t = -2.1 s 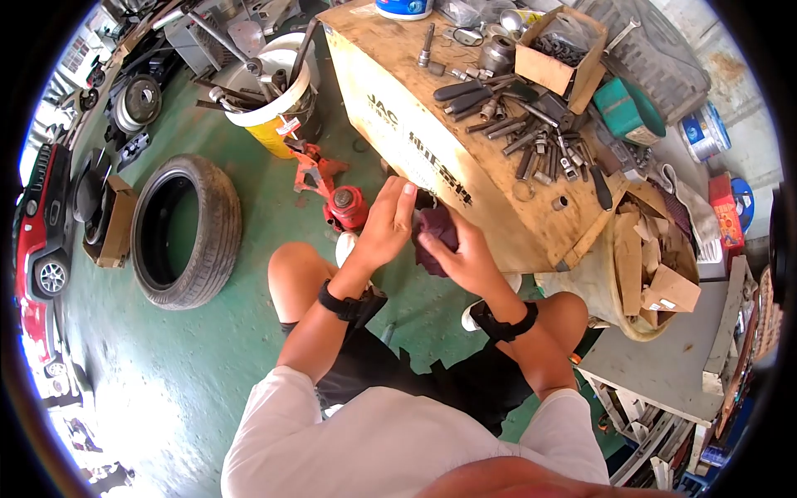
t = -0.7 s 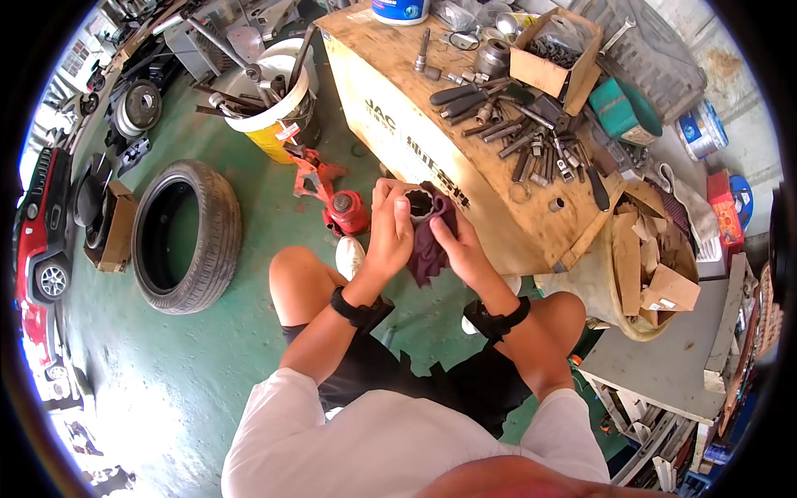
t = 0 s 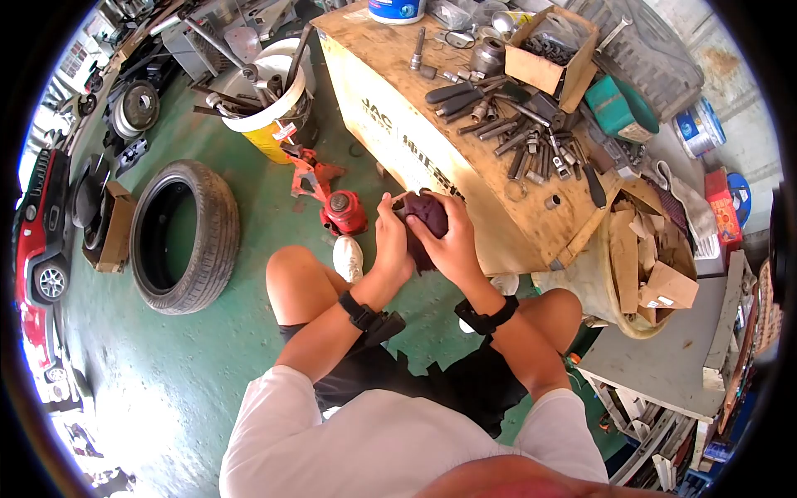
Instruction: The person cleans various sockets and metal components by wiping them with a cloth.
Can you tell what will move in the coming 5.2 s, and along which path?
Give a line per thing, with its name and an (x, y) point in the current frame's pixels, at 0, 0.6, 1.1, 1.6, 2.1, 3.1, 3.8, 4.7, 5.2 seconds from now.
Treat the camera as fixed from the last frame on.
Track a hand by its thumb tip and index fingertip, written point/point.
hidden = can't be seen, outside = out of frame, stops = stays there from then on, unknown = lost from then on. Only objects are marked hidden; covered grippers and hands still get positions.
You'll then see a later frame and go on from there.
maroon cloth: (425, 222) (425, 222) (433, 236) (421, 241) (424, 258) (424, 251) (448, 230) (456, 235) (454, 238)
large silver socket: (402, 207) (401, 213) (400, 221) (389, 236) (399, 247) (410, 228) (428, 200) (424, 206) (426, 212)
left hand: (386, 195)/(417, 195) (378, 193)/(422, 188) (370, 185)/(419, 182) (358, 177)/(384, 216) (374, 175)/(401, 197) (383, 170)/(410, 191) (436, 224)/(435, 190) (422, 207)/(434, 189) (412, 215)/(442, 191)
right hand: (414, 218)/(427, 196) (415, 225)/(426, 196) (425, 238)/(428, 214) (408, 264)/(408, 219) (412, 275)/(417, 232) (405, 261)/(414, 212) (427, 230)/(448, 188) (444, 228)/(455, 188) (442, 239)/(450, 190)

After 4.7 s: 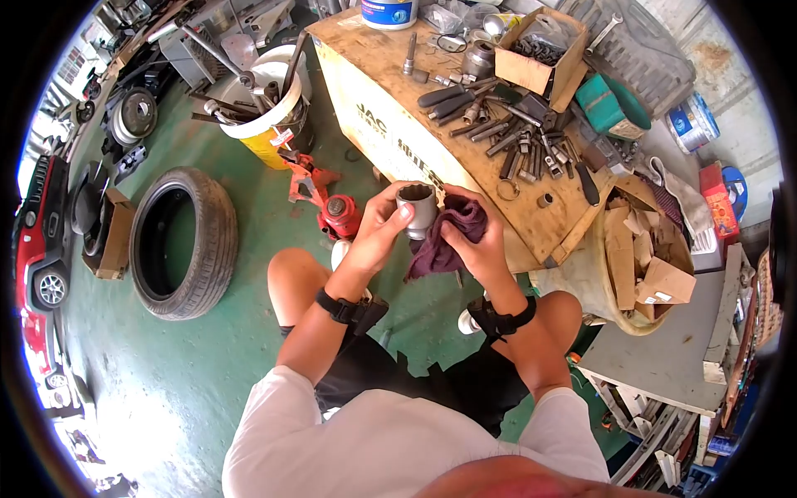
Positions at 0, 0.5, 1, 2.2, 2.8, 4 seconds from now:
maroon cloth: (448, 234) (447, 238) (450, 238) (464, 214) (448, 253) (489, 249)
large silver socket: (417, 207) (419, 212) (418, 208) (430, 205) (382, 130) (434, 35)
left hand: (414, 207)/(427, 190) (404, 215)/(435, 192) (384, 189)/(436, 187) (431, 225)/(432, 182) (392, 138)/(367, 113) (437, 43)/(417, 18)
right hand: (436, 228)/(447, 188) (435, 238)/(441, 191) (443, 217)/(447, 186) (439, 227)/(461, 182) (431, 266)/(440, 236) (478, 267)/(484, 237)

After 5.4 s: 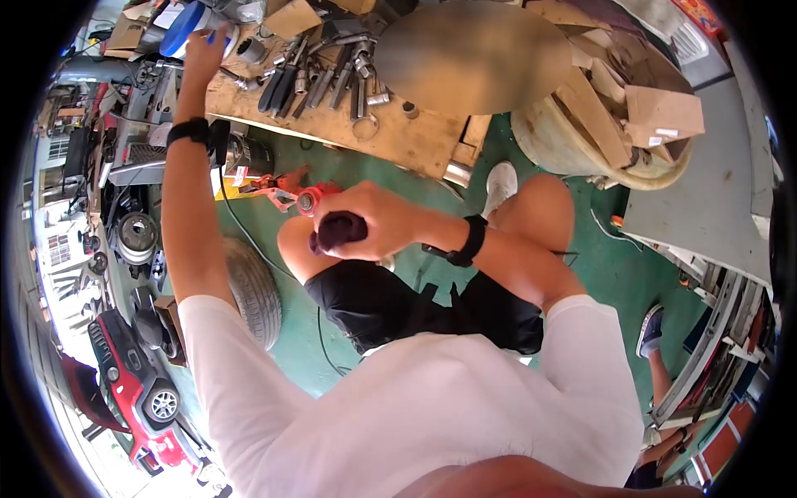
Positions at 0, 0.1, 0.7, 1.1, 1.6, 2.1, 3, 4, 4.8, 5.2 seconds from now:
maroon cloth: (339, 230) (340, 226) (342, 204) (365, 234) (320, 277) (385, 303) (267, 255) (280, 223) (312, 236) (305, 237)
black-handled screwdriver: (462, 48) (462, 48) (462, 48) (454, 43) (501, 69) (459, 306) (309, 250) (314, 195) (302, 196) (309, 196)
left hand: (227, 23)/(205, 32) (215, 33)/(191, 42) (327, 218)/(332, 168) (308, 237)/(367, 195) (287, 289)/(309, 241) (411, 341)/(410, 280) (257, 250)/(265, 226) (265, 218)/(273, 191) (320, 231)/(313, 212) (306, 218)/(302, 208)
right hand: (336, 248)/(323, 228) (334, 244)/(324, 223) (337, 219)/(337, 158) (455, 70)/(469, 39) (500, 103)/(514, 93) (456, 351)/(439, 306) (307, 279)/(299, 241) (326, 221)/(326, 199) (348, 246)/(352, 188) (350, 225)/(354, 215)

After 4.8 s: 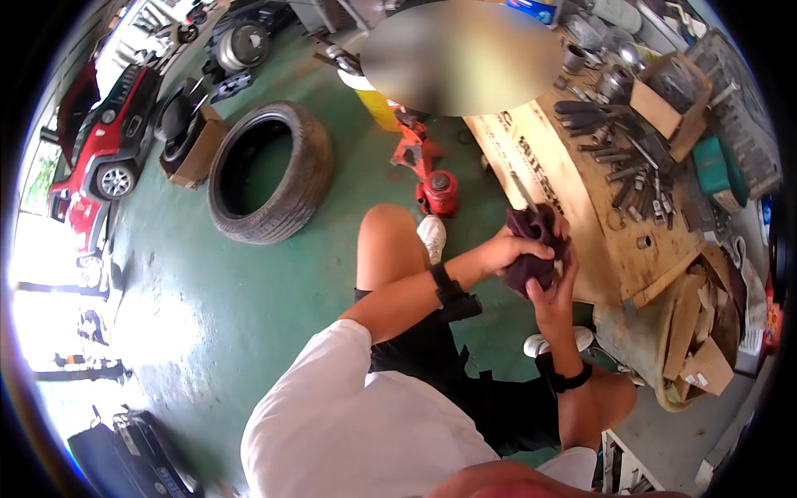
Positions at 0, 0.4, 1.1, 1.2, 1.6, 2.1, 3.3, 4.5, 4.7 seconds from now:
maroon cloth: (533, 247) (532, 243) (535, 240) (544, 245) (553, 254) (558, 260) (576, 269) stops
black-handled screwdriver: (528, 202) (527, 207) (515, 189) (525, 200) (554, 215) (562, 221) (586, 227) (590, 241) (596, 241)
left hand: (552, 255)/(553, 233) (560, 236)/(557, 223) (528, 202)/(555, 206) (536, 216)/(556, 218) (548, 240)/(561, 218) (560, 277)/(567, 233) (552, 250)/(565, 229) (552, 255)/(564, 226) (540, 251)/(554, 228)
right hand: (529, 278)/(568, 242) (535, 261)/(530, 254) (509, 272)/(570, 227) (513, 265)/(569, 222) (530, 273)/(553, 239) (546, 272)/(563, 253) (564, 279)/(582, 251) (560, 272)/(592, 242) (563, 278)/(591, 245)

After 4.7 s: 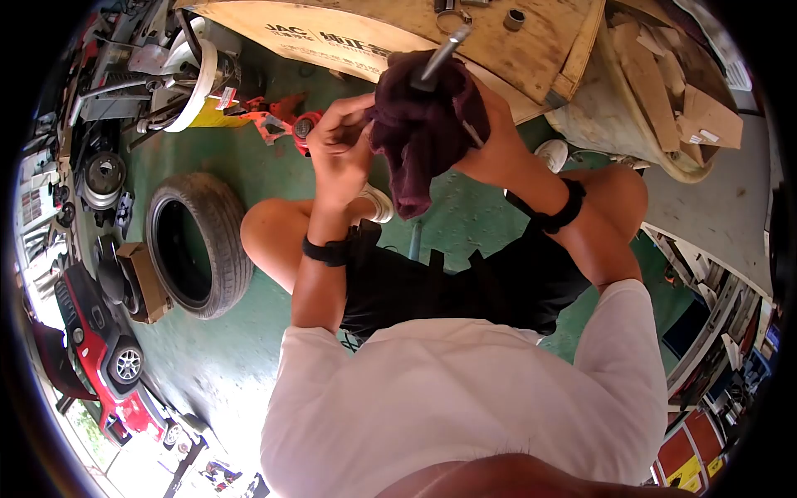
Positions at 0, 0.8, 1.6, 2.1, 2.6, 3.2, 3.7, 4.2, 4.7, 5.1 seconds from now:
maroon cloth: (426, 124) (431, 127) (436, 126) (393, 119) (343, 124) (365, 134) (368, 123) (409, 145) (449, 156) (400, 102)
black-handled screwdriver: (433, 67) (385, 110) (396, 66) (371, 52) (349, 56) (360, 54) (371, 50) (432, 68) (608, 3) outside
left hand: (383, 130)/(373, 97) (407, 141)/(384, 90) (414, 143)/(407, 96) (405, 134)/(366, 70) (358, 114)/(357, 85) (401, 130)/(390, 101) (405, 122)/(391, 103) (399, 127)/(392, 111) (420, 152)/(451, 125) (379, 100)/(419, 84)
right hand: (426, 139)/(424, 78) (434, 157)/(423, 108) (434, 142)/(438, 83) (421, 150)/(415, 79) (405, 137)/(424, 119) (402, 193)/(385, 147) (431, 137)/(405, 78) (420, 107)/(417, 95) (596, 11)/outside outside

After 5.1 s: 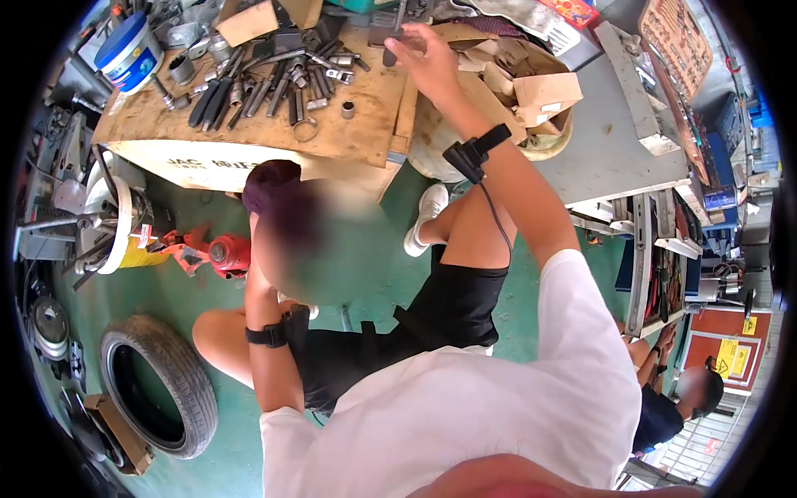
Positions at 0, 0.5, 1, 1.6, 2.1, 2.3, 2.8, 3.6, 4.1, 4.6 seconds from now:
maroon cloth: (284, 205) (271, 204) (260, 217) (355, 220) (172, 144) (190, 176) (255, 191) (273, 203) (241, 211) (263, 194)
black-handled screwdriver: (394, 42) (393, 41) (377, 55) (389, 61) stops
small dark metal part: hidden hidden hidden hidden hidden hidden (340, 63) (268, 171) hidden hidden
left hand: (269, 209)/(294, 187) (221, 206)/(250, 177) (205, 220)/(244, 182) (326, 227)/(335, 194) (150, 155)/(147, 139) (154, 177)/(176, 146) (220, 179)/(248, 161) (276, 200)/(266, 158) (214, 204)/(250, 172) (248, 183)/(249, 163)
right hand: (388, 44)/(400, 30) (380, 45)/(392, 31) (381, 63)/(378, 45) (404, 159)/(360, 157) (463, 230)/(447, 211) (483, 150)/(467, 125) (358, 75)/(354, 64) (281, 192)/(252, 167) (283, 309)/(217, 278) (321, 446)/(273, 472)

